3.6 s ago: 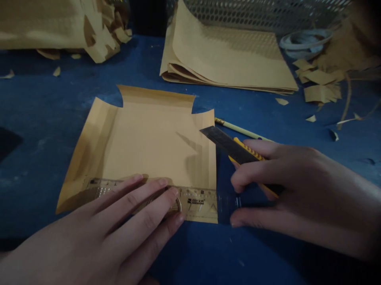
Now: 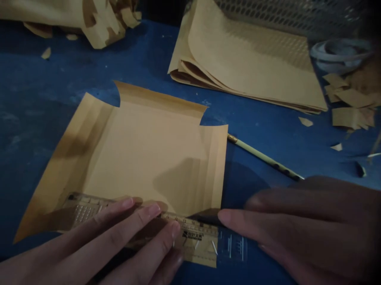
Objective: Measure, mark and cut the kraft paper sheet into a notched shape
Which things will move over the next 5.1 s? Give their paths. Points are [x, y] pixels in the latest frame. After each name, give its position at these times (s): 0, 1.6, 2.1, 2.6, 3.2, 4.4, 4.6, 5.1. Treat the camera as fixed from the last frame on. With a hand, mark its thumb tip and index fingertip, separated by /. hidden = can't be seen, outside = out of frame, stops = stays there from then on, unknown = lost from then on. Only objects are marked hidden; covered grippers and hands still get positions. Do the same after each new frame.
notched kraft paper sheet: [146, 166] [146, 166] [146, 166] [146, 166] [146, 166] [146, 166] [143, 157] [139, 161]
clear plastic ruler: hidden hidden hidden [172, 268] outside outside outside outside
yellow utility knife: hidden hidden hidden [231, 194] [242, 251] [328, 254] [299, 243] [250, 236]

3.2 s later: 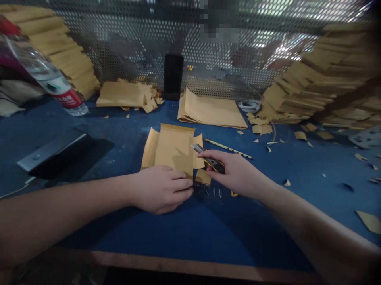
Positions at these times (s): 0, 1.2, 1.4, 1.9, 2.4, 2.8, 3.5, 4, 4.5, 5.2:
notched kraft paper sheet: [173, 150] [173, 150] [173, 155] [174, 152] [186, 156] [184, 175] [181, 157] stops
clear plastic ruler: [195, 190] [187, 192] [187, 192] [184, 192] [180, 193] [178, 193] [189, 191] [186, 184] [185, 183] [190, 183]
yellow utility knife: [211, 162] [227, 154] [223, 155] [211, 153] [220, 150] [234, 142] [221, 142] [236, 166] [222, 195] [222, 191]
left hand: [180, 204]/[193, 193] [166, 133]/[166, 122] [167, 147]/[168, 136] unknown
right hand: [211, 168]/[199, 155] [218, 162]/[214, 151] [213, 162]/[211, 150] [200, 157]/[199, 146] [209, 157]/[206, 143] [223, 151]/[220, 137] [211, 146]/[212, 138] [242, 150]/[222, 142] [208, 184]/[210, 170] [209, 184]/[207, 174]

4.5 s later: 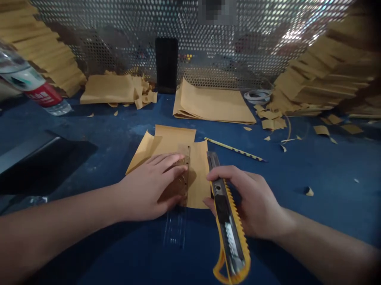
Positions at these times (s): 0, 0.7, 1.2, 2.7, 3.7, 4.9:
yellow utility knife: [226, 218] [225, 210] stops
left hand: [178, 196]/[187, 169] [181, 232]/[191, 166] [180, 237]/[191, 167] [181, 233]/[194, 165] [181, 235]/[191, 166] [181, 235]/[190, 167]
right hand: [208, 198]/[209, 182] [209, 197]/[206, 185] [220, 201]/[209, 186] [211, 201]/[206, 187] [210, 202]/[207, 186] [210, 209]/[207, 185]

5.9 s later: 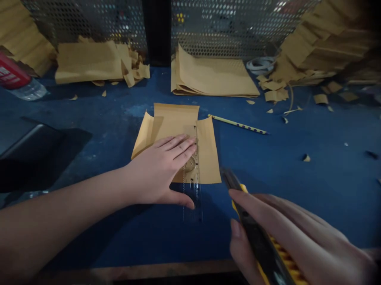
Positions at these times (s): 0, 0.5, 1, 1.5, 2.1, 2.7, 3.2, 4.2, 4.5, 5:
yellow utility knife: [259, 241] [233, 234] [234, 231] [231, 226] [231, 226] [232, 228] [233, 229] [237, 228] [236, 227] [227, 231]
right hand: [240, 219]/[231, 195] [217, 204]/[212, 192] [218, 204]/[212, 189] [222, 208]/[214, 193] [220, 207]/[214, 193] [219, 207]/[216, 193] [220, 209]/[217, 194] [221, 201]/[216, 188] [219, 202]/[214, 189] [214, 206]/[208, 195]

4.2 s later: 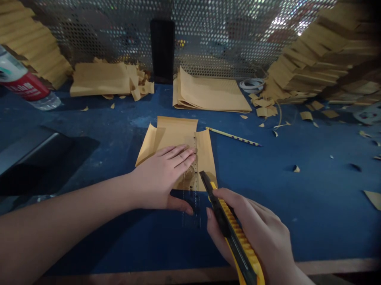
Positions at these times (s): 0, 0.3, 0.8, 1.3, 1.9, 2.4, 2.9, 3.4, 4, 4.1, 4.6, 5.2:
clear plastic ruler: [190, 179] [190, 179] [190, 180] [191, 180] [186, 186] [185, 184] [185, 182] [181, 178] [173, 159] [171, 155] [177, 151] [186, 175]
yellow utility knife: [231, 231] [230, 231] [223, 234] [232, 272] [237, 169] [232, 180] [238, 175] [238, 176] [237, 183] [237, 183] [236, 184] [237, 172]
right hand: [217, 207]/[213, 194] [216, 207]/[211, 195] [211, 211]/[206, 201] [227, 255]/[218, 245] [214, 160]/[215, 158] [217, 180]/[216, 174] [216, 174]/[219, 166] [217, 177]/[218, 166] [215, 180]/[215, 174] [215, 181]/[215, 174] [217, 184]/[216, 177] [213, 174]/[220, 160]

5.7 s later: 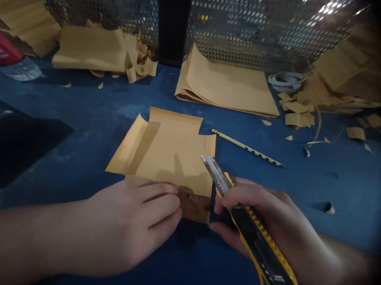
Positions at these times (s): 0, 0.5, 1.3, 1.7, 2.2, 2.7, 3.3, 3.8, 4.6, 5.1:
clear plastic ruler: [179, 201] [180, 200] [179, 200] [180, 200] [181, 201] [181, 200] [187, 203] stops
yellow utility knife: [247, 226] [241, 214] [241, 212] [242, 213] [243, 213] [244, 214] [256, 201] [245, 176] [235, 192] hidden
left hand: [165, 223]/[183, 212] [167, 222]/[184, 208] [168, 216]/[184, 208] [168, 217]/[185, 207] [166, 222]/[186, 208] [168, 220]/[185, 208] [170, 228]/[188, 214] [171, 233]/[184, 217] [166, 223]/[186, 215] [167, 219]/[187, 210]
right hand: [220, 221]/[223, 210] [223, 216]/[225, 207] [220, 213]/[223, 204] [223, 214]/[224, 203] [222, 214]/[224, 203] [223, 213]/[225, 204] [231, 207]/[233, 190] [247, 182]/[234, 149] [246, 196]/[220, 190] unknown

